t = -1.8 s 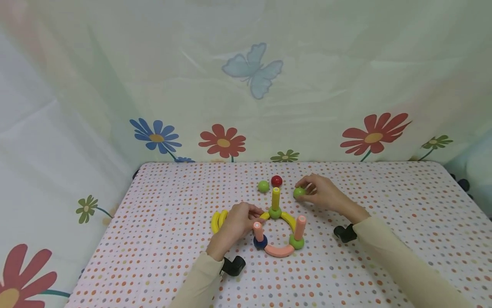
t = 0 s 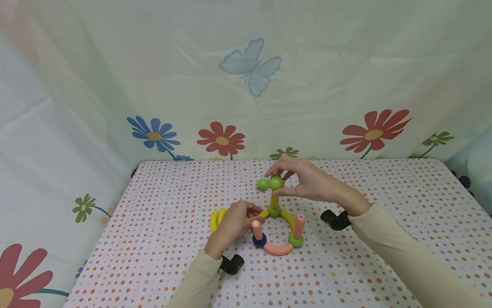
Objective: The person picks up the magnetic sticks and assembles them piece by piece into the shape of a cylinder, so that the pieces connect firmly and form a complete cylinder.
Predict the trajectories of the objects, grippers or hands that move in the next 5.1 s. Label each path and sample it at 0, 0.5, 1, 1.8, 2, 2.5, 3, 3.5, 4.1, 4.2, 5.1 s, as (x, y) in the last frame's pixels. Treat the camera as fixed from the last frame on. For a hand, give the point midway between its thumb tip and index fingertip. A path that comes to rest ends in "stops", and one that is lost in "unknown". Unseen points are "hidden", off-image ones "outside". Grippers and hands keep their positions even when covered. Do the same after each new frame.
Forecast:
red magnetic ball: (275, 178) (275, 178) (282, 181) (301, 195) (307, 187) (303, 207) (304, 213) stops
green magnetic ball: (263, 184) (263, 184) (263, 184) (263, 184) (263, 184) (263, 184) (263, 184) (263, 184) (264, 185) (265, 185) (247, 212)
left hand: (275, 217) (274, 217) (274, 216) (274, 216) (274, 216) (274, 216) (274, 216) (274, 217) (278, 185) (279, 187) (264, 215)
right hand: (282, 184) (289, 173) (290, 189) (308, 199) (313, 194) (310, 217) (309, 223) (317, 216) (306, 243) stops

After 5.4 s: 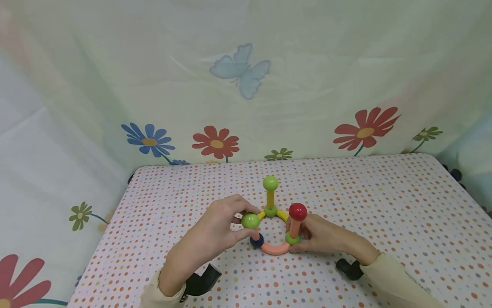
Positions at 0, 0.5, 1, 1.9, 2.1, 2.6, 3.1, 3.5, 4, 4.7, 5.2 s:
pink curved magnetic stick: hidden hidden hidden (236, 220) (236, 219) (245, 197) (252, 192) stops
left hand: (268, 226) (269, 226) (270, 223) (248, 219) (249, 220) (260, 197) (268, 193) (268, 188) (266, 190) (262, 187) (266, 231)
right hand: (299, 242) (298, 242) (298, 241) (308, 235) (314, 207) (278, 189) (279, 187) (278, 178) (262, 226) (279, 186) (297, 203)

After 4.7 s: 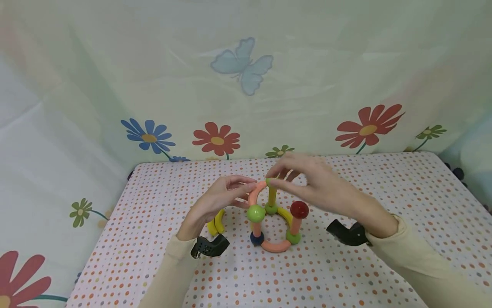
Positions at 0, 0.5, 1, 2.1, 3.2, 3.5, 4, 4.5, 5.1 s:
green magnetic ball: (271, 182) (271, 182) (278, 181) (305, 209) stops
red magnetic ball: (300, 210) (300, 210) (301, 214) (265, 219) (265, 219) (265, 219) (265, 219) (265, 220) (260, 218)
green magnetic ball: (256, 214) (256, 214) (257, 212) (271, 183) stops
pink curved magnetic stick: (255, 191) (256, 191) (259, 189) (290, 189) stops
yellow curved magnetic stick: (219, 221) (219, 221) (219, 221) (219, 221) (231, 212) (247, 197) (251, 193) stops
left hand: (264, 185) (267, 229) (274, 232) (270, 202) (245, 213) (263, 195) (267, 185) (265, 189) (268, 191)
right hand: (281, 185) (298, 201) (282, 210) (315, 202) (278, 187) (278, 187) (279, 185) (270, 227) (266, 225)

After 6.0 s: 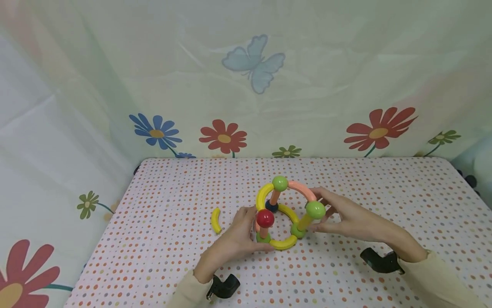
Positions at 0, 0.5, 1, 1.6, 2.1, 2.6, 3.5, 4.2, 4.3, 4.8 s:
green magnetic ball: (315, 210) (310, 209) (310, 217) (280, 224) stops
red magnetic ball: (265, 218) (263, 218) (260, 208) (268, 181) stops
green magnetic ball: (280, 183) (275, 182) (285, 181) (310, 194) stops
pink curved magnetic stick: (303, 189) (298, 188) (305, 192) (303, 219) stops
yellow curved magnetic stick: (262, 193) (259, 193) (265, 186) (291, 179) stops
yellow curved magnetic stick: (215, 220) (215, 220) (215, 220) (215, 220) (216, 219) (225, 215) (254, 198) (258, 199) (260, 199) (264, 202)
left hand: (279, 231) (281, 236) (278, 228) (283, 205) (232, 206) (238, 215) (269, 189) (270, 194) (272, 194) (277, 199)
right hand: (316, 209) (308, 208) (306, 234) (292, 244) (336, 194) (281, 183) (281, 179) (288, 229) stops

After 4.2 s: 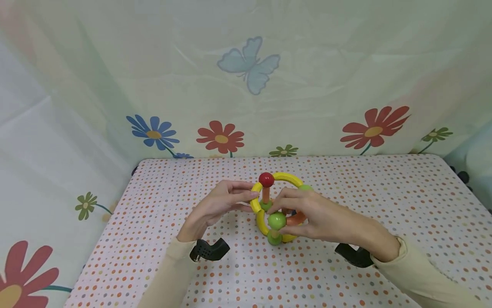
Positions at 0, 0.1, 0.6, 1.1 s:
left hand: (268, 192) (269, 193) (274, 198) (263, 207)
right hand: (285, 227) (285, 226) (286, 224) (330, 178)

